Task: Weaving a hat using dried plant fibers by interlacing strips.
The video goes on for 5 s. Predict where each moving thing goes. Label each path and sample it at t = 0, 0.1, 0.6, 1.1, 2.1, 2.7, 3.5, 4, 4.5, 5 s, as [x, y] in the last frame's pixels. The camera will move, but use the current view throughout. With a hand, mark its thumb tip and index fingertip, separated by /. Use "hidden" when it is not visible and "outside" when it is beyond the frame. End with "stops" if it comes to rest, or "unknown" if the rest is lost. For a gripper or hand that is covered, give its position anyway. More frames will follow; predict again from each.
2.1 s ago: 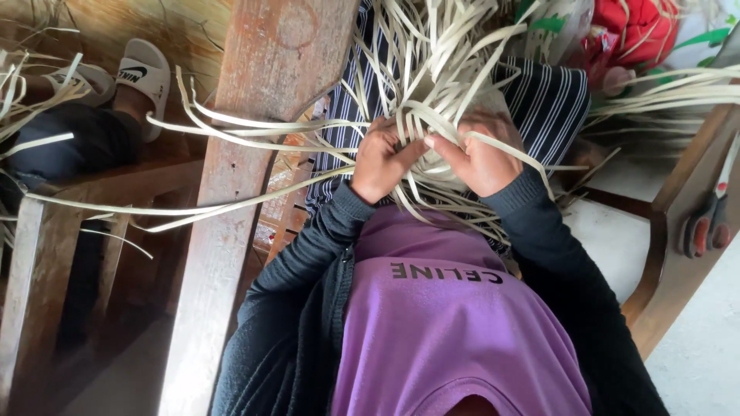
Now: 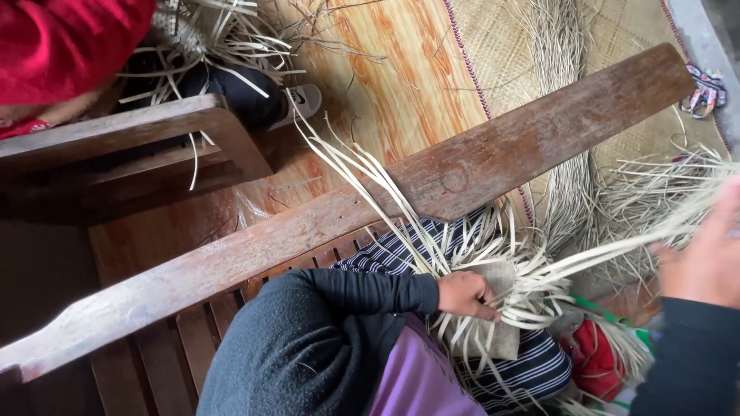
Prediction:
partly woven straw hat with loose strips: [491, 306] [493, 302] [508, 293] [518, 303] [535, 294] [530, 296] [528, 291] [507, 294] [524, 294] [524, 294]
left hand: [500, 322]/[489, 320] [502, 311]/[491, 308] [513, 313]/[501, 310] [519, 330]/[507, 327] [528, 299]/[507, 299] [517, 307]/[509, 304] [512, 308]/[514, 303] [456, 253]/[461, 254] [502, 285]/[497, 278] [494, 286]/[490, 283]

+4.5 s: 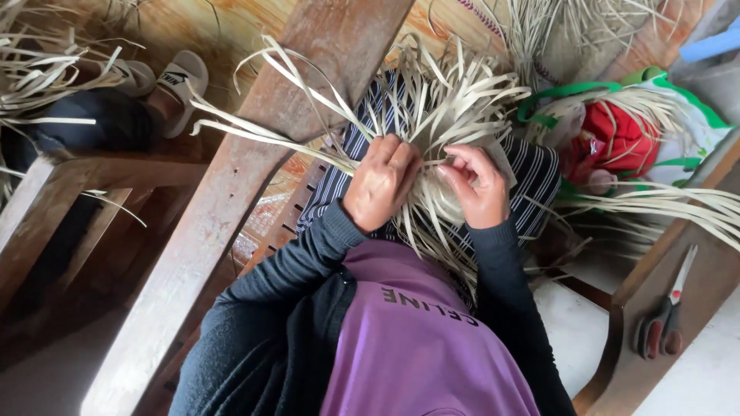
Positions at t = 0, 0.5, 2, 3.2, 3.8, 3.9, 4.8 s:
partly woven straw hat with loose strips: [453, 156] [461, 152] [497, 149] [475, 149] [465, 143] [468, 148] [466, 141]
left hand: [423, 162]/[416, 157] [423, 165]/[420, 163] [508, 207]/[510, 196] [473, 180]/[463, 178] [431, 170]/[432, 170] [430, 169]/[434, 171] [434, 180]/[434, 179]
right hand: [438, 167]/[446, 156] [437, 199]/[453, 193] [499, 215]/[515, 205] [460, 206]/[485, 168] [462, 202]/[496, 166] [480, 206]/[507, 172] [444, 161]/[445, 151]

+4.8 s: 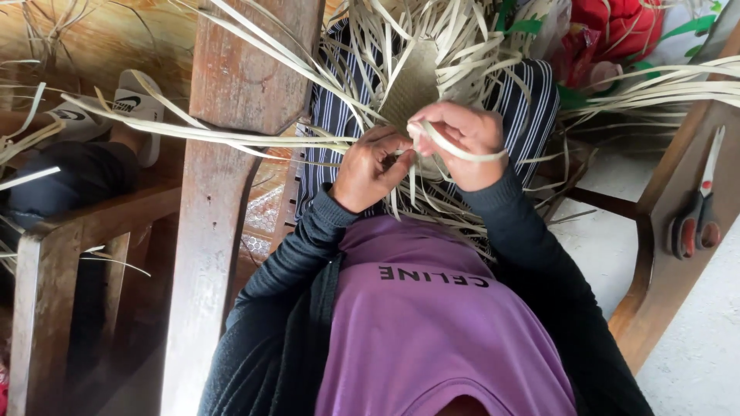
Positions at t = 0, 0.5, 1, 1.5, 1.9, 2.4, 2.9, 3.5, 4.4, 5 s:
partly woven straw hat with loose strips: [437, 98] [440, 109] [442, 108] [445, 101] [441, 99] [433, 101] [432, 111] [441, 110] [436, 115] [434, 119]
left hand: [415, 151]/[415, 149] [408, 147]/[411, 150] [408, 151]/[409, 156] [414, 156]/[407, 160] [405, 146]/[395, 153] [403, 150]/[393, 160] [397, 149]/[389, 157] [406, 156]/[402, 158] [407, 150]/[406, 151] [390, 144]/[392, 152]
right hand: [418, 130]/[416, 118] [413, 189]/[412, 188] [414, 175]/[417, 173] [413, 119]/[402, 105] [418, 136]/[409, 122] [401, 126]/[418, 142] [427, 164]/[441, 177] [419, 150]/[410, 140] [396, 124]/[409, 149] [435, 166]/[443, 159]

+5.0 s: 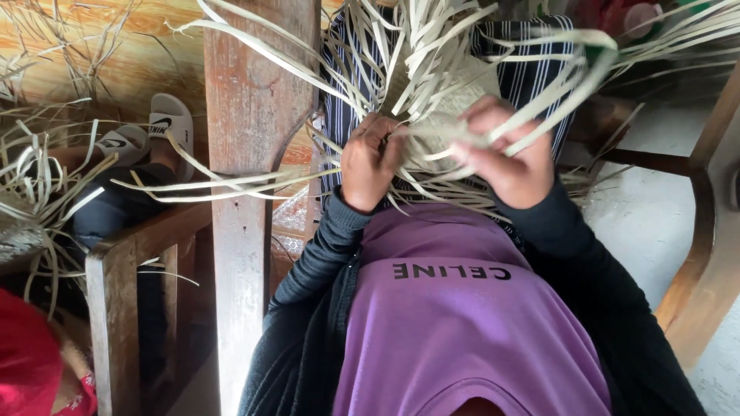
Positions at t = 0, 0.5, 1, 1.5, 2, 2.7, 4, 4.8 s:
partly woven straw hat with loose strips: [442, 98] [450, 101] [446, 98] [442, 105] [442, 103] [451, 108] [457, 99] [450, 104]
left hand: [400, 130]/[403, 138] [407, 131]/[409, 144] [413, 129]/[414, 138] [409, 128]/[419, 123] [404, 122]/[396, 146] [424, 118]/[418, 135] [336, 185]/[316, 176] [376, 118]/[368, 87]
right hand: [447, 147]/[455, 138] [423, 154]/[425, 154] [404, 103]/[401, 112] [412, 118]/[420, 111] [420, 118]/[434, 119] [549, 81]/[628, 12] [394, 141]/[381, 113] [397, 150]/[396, 120]

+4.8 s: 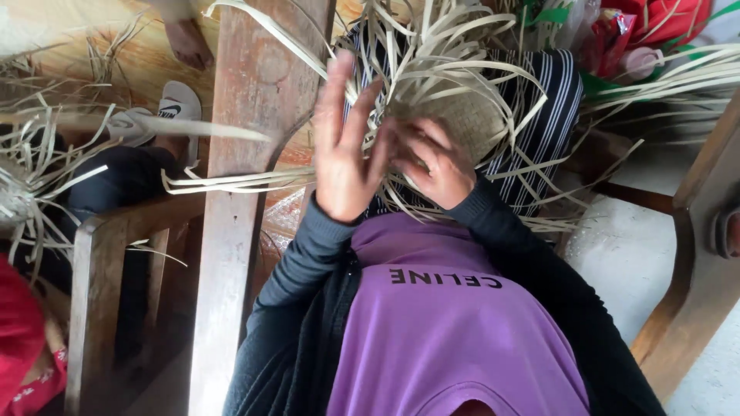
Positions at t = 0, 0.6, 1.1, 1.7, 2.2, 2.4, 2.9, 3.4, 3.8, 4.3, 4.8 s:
partly woven straw hat with loose strips: [445, 118] [451, 118] [439, 124] [436, 133] [462, 112] [460, 104] [454, 99] [445, 96] [442, 97] [446, 91] [447, 94]
left hand: [373, 123]/[367, 92] [388, 125]/[375, 132] [376, 143]/[374, 143] [388, 157]/[389, 165] [441, 145]/[441, 143] [430, 143]/[431, 146] [418, 135]/[421, 141] [412, 142]/[417, 143] [405, 141]/[411, 145] stops
right hand: [392, 157]/[393, 128] [423, 149]/[421, 130] [418, 158]/[426, 133] [437, 174]/[476, 126] [487, 149]/[474, 162] [453, 156]/[456, 173] [517, 134]/[509, 129] [416, 165]/[424, 126] [416, 149]/[411, 151] [417, 130]/[412, 124] [413, 128]/[415, 118]

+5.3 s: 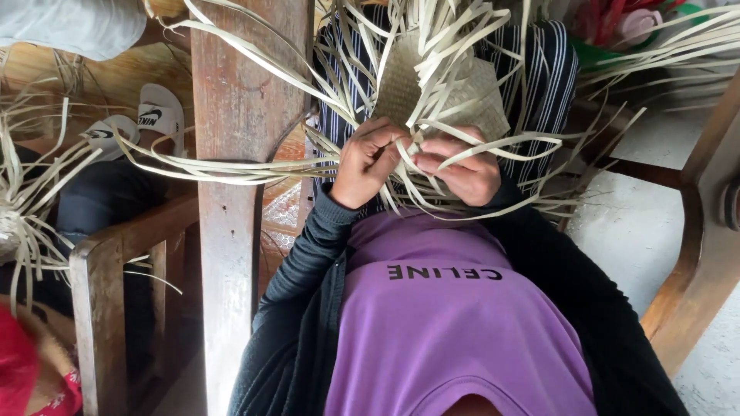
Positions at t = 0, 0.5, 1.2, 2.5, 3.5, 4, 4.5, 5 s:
partly woven straw hat with loose strips: [442, 95] [437, 97] [424, 124] [437, 109] [424, 105] [433, 111] [484, 58] [447, 96]
left hand: [405, 138]/[410, 148] [400, 131]/[403, 138] [383, 156]/[403, 149] [405, 154]/[397, 154] [406, 150]/[412, 153] [419, 142]/[422, 144] [486, 76]/[493, 85] [466, 120]/[459, 128]
right hand: [416, 157]/[412, 159] [418, 126]/[411, 120] [414, 182]/[405, 170] [423, 162]/[417, 160] [401, 146]/[408, 150] [450, 164]/[448, 155] [554, 274]/[559, 264] [450, 199]/[496, 131]

